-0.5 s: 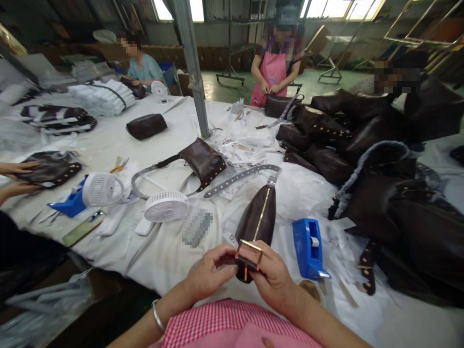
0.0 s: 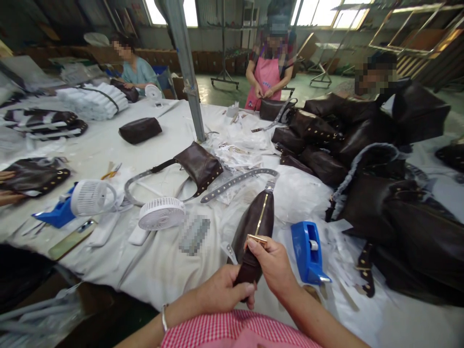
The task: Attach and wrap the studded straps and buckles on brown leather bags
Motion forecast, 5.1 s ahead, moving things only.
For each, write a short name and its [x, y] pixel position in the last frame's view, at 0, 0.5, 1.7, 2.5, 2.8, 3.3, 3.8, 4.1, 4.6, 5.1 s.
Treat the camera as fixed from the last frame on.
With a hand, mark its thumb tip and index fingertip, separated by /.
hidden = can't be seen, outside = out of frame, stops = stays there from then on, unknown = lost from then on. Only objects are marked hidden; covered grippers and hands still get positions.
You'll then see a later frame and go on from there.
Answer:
brown leather bag with studded strap and buckle: [255, 227] [246, 236] [253, 233] [254, 233] [253, 234] [253, 234] [251, 234] [251, 234] [255, 228] [259, 232]
smartphone: [194, 235] [194, 235] [209, 235] [213, 233] [214, 231] [214, 232] [216, 231] [217, 231] [206, 227] [201, 233]
left hand: [258, 287]/[254, 299] [219, 248]/[222, 255] [200, 220]/[219, 225] [203, 215]/[227, 220] [202, 214]/[228, 220] [200, 214]/[226, 224] [202, 214]/[225, 224] [204, 213]/[227, 225] [215, 224]/[209, 219] [236, 235]/[241, 244]
right hand: [249, 241]/[247, 247] [241, 245]/[239, 251] [232, 246]/[228, 230] [232, 250]/[223, 221] [231, 252]/[225, 220] [231, 252]/[227, 222] [229, 252]/[226, 222] [228, 250]/[226, 222] [239, 234]/[240, 217] [246, 226]/[243, 214]

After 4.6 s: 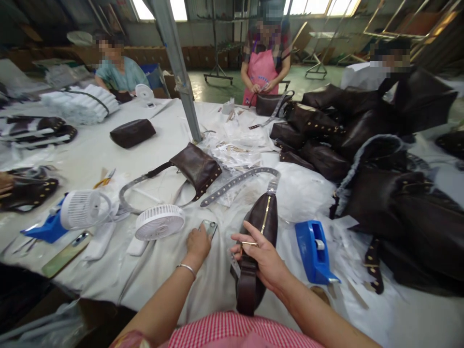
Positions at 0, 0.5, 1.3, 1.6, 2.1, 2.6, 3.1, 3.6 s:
brown leather bag with studded strap and buckle: [260, 237] [265, 240] [259, 255] [265, 305] outside outside outside outside
left hand: [216, 230]/[210, 225] [239, 244]/[246, 253] [231, 279]/[240, 276] [240, 343]/[252, 339] outside unknown
right hand: [244, 246]/[243, 224] [251, 237]/[246, 222] [237, 328]/[238, 291] outside outside outside outside outside/[284, 331]

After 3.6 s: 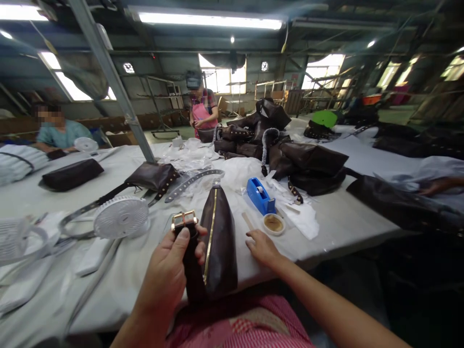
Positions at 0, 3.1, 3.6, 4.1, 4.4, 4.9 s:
brown leather bag with studded strap and buckle: [216, 242] hidden hidden [231, 233] [230, 230] [228, 239]
small white tissue sheet: hidden [302, 215] [305, 215] [303, 217] [248, 233] [231, 235]
right hand: [249, 242]/[246, 236] [299, 228]/[302, 225] [304, 220]/[307, 219] [301, 204]/[301, 206] [257, 235]/[259, 235] [272, 230]/[273, 221]

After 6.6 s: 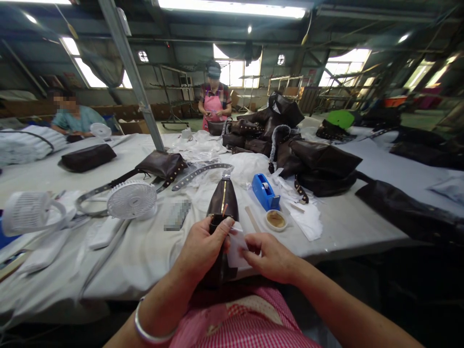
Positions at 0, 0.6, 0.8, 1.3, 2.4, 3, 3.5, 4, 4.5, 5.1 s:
brown leather bag with studded strap and buckle: [223, 222] [221, 219] [221, 216] [218, 219] [211, 225] stops
small white tissue sheet: [237, 246] [255, 226] [257, 217] [259, 197] [251, 201] [246, 201] [238, 200] [229, 203] [235, 205] [236, 206]
left hand: [233, 220]/[234, 229] [228, 218]/[235, 227] [239, 233]/[243, 231] [238, 230]/[242, 242] [238, 236]/[241, 234] [234, 229]/[238, 238] [234, 229]/[235, 235] [230, 235]/[235, 245] stops
right hand: [244, 253]/[246, 261] [252, 221]/[254, 229] [252, 214]/[253, 221] [247, 208]/[250, 216] [244, 212]/[243, 221] [243, 210]/[242, 220] [235, 219]/[236, 230] [232, 220]/[232, 228] [235, 217]/[237, 232] [240, 218]/[242, 232]

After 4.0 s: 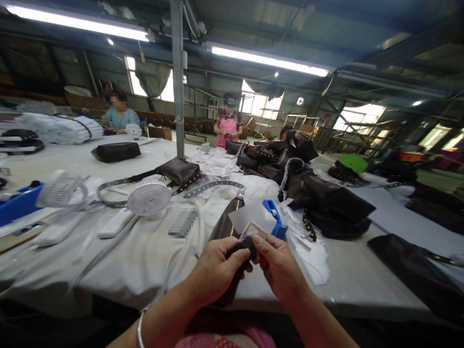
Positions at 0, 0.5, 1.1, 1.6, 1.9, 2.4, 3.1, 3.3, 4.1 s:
small white tissue sheet: [251, 220] [256, 224] [256, 225] [258, 226] [258, 226] [256, 226] [252, 228] [251, 231] [255, 232]
left hand: [251, 250]/[253, 262] [248, 252]/[251, 263] [246, 252]/[251, 265] [245, 254]/[246, 269] [242, 251]/[243, 267] [243, 250]/[246, 266] [242, 250]/[246, 260] [244, 250]/[246, 264] [246, 257]/[245, 278]
right hand: [253, 237]/[250, 245] [256, 235]/[254, 249] [259, 237]/[257, 252] [256, 238]/[256, 252] [255, 242]/[253, 245] [252, 243]/[254, 252] [250, 246]/[253, 260] [247, 249]/[251, 261] [246, 244]/[249, 244]

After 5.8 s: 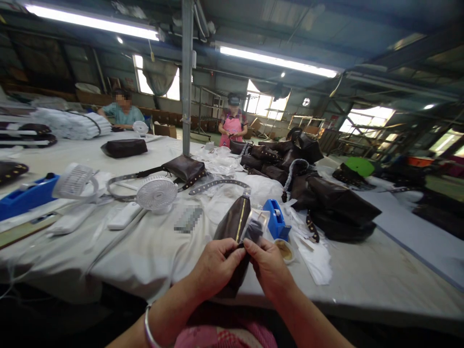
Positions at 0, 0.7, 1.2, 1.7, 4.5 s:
brown leather bag with studded strap and buckle: [233, 237] [230, 236] [229, 231] [229, 233] [234, 227]
small white tissue sheet: [254, 226] [258, 220] [263, 210] [246, 226] [233, 241]
left hand: [243, 250]/[242, 263] [240, 266]/[235, 266] [235, 254]/[235, 263] [237, 269]/[234, 254] [205, 185]/[203, 185]
right hand: [245, 242]/[240, 239] [238, 253]/[235, 255] [235, 248]/[235, 259] [238, 236]/[238, 242] unknown

